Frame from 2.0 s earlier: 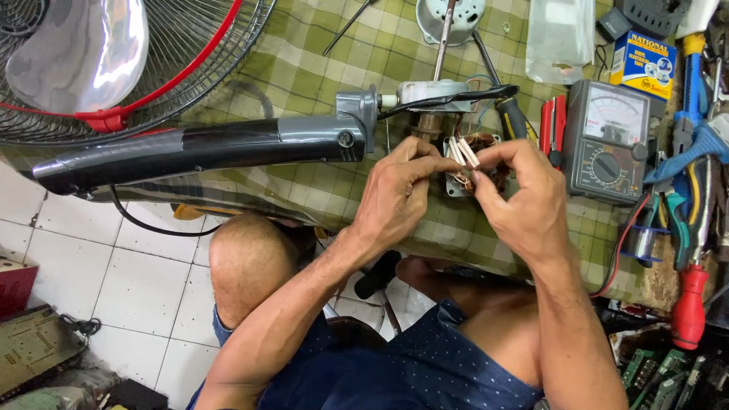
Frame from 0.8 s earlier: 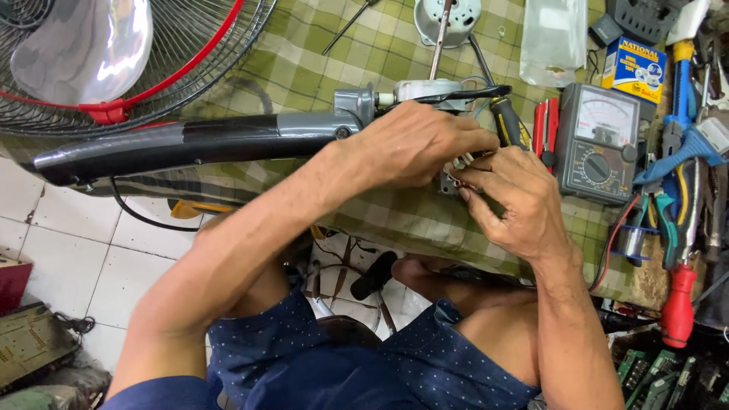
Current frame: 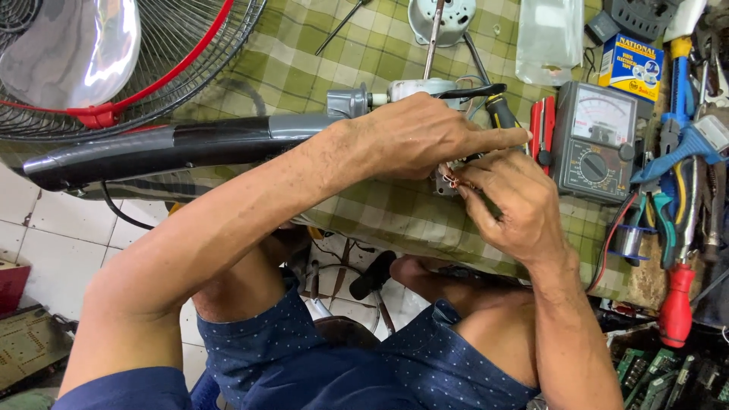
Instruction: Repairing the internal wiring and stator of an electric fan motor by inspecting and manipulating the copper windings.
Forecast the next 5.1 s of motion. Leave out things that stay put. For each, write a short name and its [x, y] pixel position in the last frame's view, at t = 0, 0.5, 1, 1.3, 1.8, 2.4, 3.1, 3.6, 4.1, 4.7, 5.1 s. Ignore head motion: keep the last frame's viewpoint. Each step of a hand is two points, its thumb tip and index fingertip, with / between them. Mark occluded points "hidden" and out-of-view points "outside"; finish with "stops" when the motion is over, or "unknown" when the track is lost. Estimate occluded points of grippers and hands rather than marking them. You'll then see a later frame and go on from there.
copper-wound motor stator with white-sleeved leads: [456, 177] [454, 177] [454, 174] [454, 174] [459, 166] stops
left hand: [432, 134]/[523, 130] [431, 141]/[535, 115] [450, 134]/[526, 115] [450, 130]/[521, 115] [418, 137]/[493, 93] [443, 170]/[439, 144] [428, 158]/[440, 146] [443, 168]/[442, 153] [438, 169]/[440, 155] stops
right hand: [457, 183]/[455, 179] [453, 165]/[460, 170] [466, 168]/[466, 174] [467, 170]/[465, 174] [464, 168]/[464, 173] [460, 163]/[462, 174] [463, 163]/[463, 173] [459, 161]/[461, 173] [460, 162]/[462, 169] [466, 147]/[464, 145] [476, 146]/[469, 144]

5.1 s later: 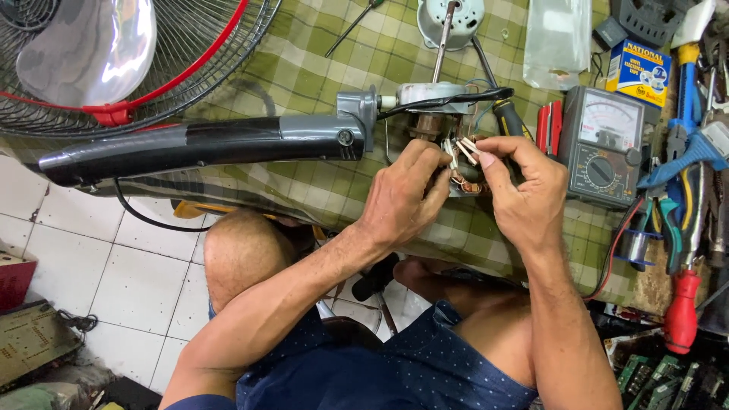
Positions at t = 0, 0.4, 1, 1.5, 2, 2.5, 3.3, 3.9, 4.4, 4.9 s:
left hand: [446, 172]/[450, 163] [445, 172]/[449, 166] [440, 168]/[449, 164] [456, 172]/[447, 161] [450, 171]/[448, 157] [439, 171]/[443, 164] [443, 174]/[448, 168] [430, 173]/[436, 166] stops
right hand: [484, 150]/[477, 147] [486, 154]/[472, 154] [471, 160]/[471, 153] [469, 163]/[471, 153] [472, 164]/[473, 154] stops

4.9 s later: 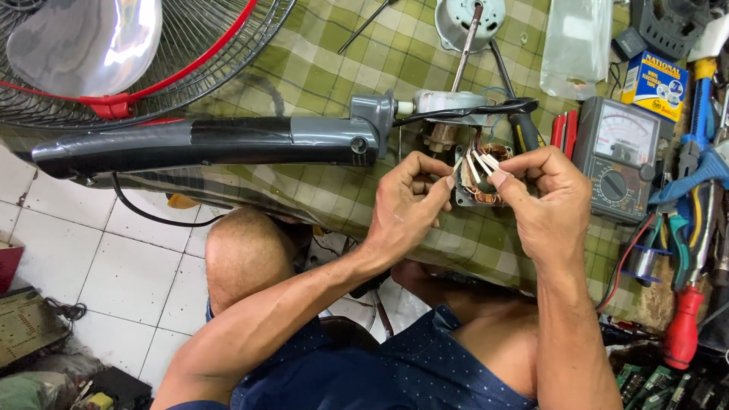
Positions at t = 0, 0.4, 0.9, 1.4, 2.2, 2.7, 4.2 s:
left hand: [445, 183]/[449, 177] [463, 182]/[460, 173] [465, 177]/[465, 165] [462, 169]/[468, 155] [460, 176]/[473, 170] [458, 176]/[472, 172] [458, 172]/[468, 167]
right hand: [494, 173]/[502, 162] [491, 172]/[499, 161] [491, 171]/[495, 164] [494, 171]/[502, 164] [509, 163]/[514, 158] [511, 163]/[514, 157] [486, 175]/[487, 170]

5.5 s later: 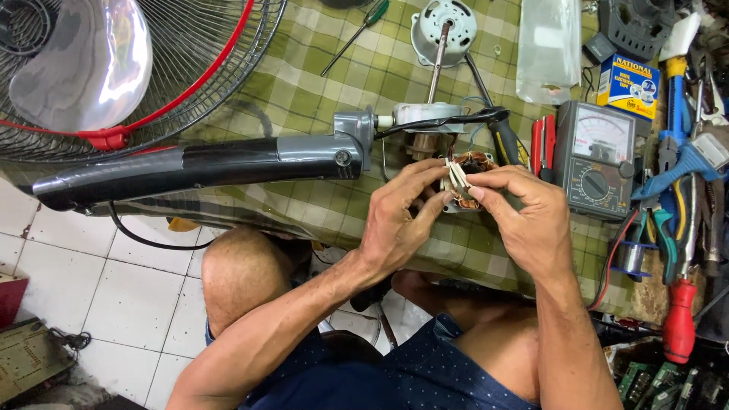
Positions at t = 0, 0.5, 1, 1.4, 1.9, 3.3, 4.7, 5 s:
left hand: [448, 192]/[450, 167] [445, 194]/[451, 173] [444, 187]/[453, 175] [445, 189]/[451, 181] [447, 192]/[452, 173] [434, 182]/[439, 181] [446, 185]/[442, 164] [448, 173]/[448, 160]
right hand: [473, 186]/[466, 180] [471, 187]/[466, 181] [466, 189]/[460, 183] [464, 188]/[458, 183] [465, 188]/[461, 184] [454, 186]/[450, 182] [465, 185]/[453, 179] [463, 186]/[454, 179]

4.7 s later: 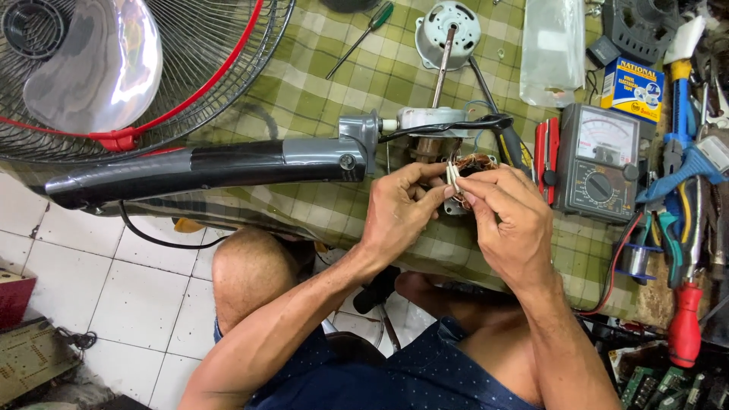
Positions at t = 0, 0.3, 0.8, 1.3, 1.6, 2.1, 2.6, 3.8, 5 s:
left hand: [449, 187]/[445, 167] [451, 175]/[451, 163] [452, 177]/[452, 166] [455, 176]/[453, 168] [454, 177]/[450, 168] [452, 178]/[456, 159] [451, 179]/[460, 163] [454, 177]/[452, 170] [453, 191]/[454, 174]
right hand: [468, 188]/[457, 181] [467, 188]/[457, 181] [469, 191]/[462, 185] [476, 191]/[467, 183] [471, 189]/[463, 185] [471, 189]/[465, 183] [464, 193]/[461, 185] [468, 194]/[461, 188] [486, 196]/[460, 189]

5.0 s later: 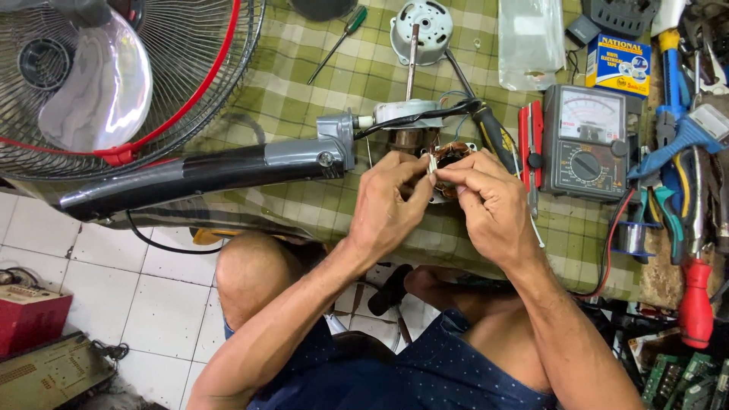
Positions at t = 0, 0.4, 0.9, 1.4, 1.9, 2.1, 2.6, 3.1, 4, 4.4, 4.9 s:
white cable tie: [530, 219] [530, 219] [530, 219] [530, 219] [531, 166] [485, 144] [459, 135] [465, 141] [459, 146] stops
left hand: [428, 178]/[429, 162] [443, 182]/[435, 165] [440, 181]/[434, 167] [443, 180]/[431, 160] [442, 178]/[435, 161] [441, 179]/[434, 161] [445, 176]/[437, 157] [446, 177]/[438, 158] [441, 171]/[438, 157] stops
right hand: [460, 181]/[434, 176] [466, 185]/[436, 174] [473, 185]/[458, 169] [536, 190]/[539, 189] [545, 178]/[531, 177] [510, 167]/[495, 163] [475, 161]/[458, 159] [477, 166]/[460, 164] [474, 168]/[458, 169] stops

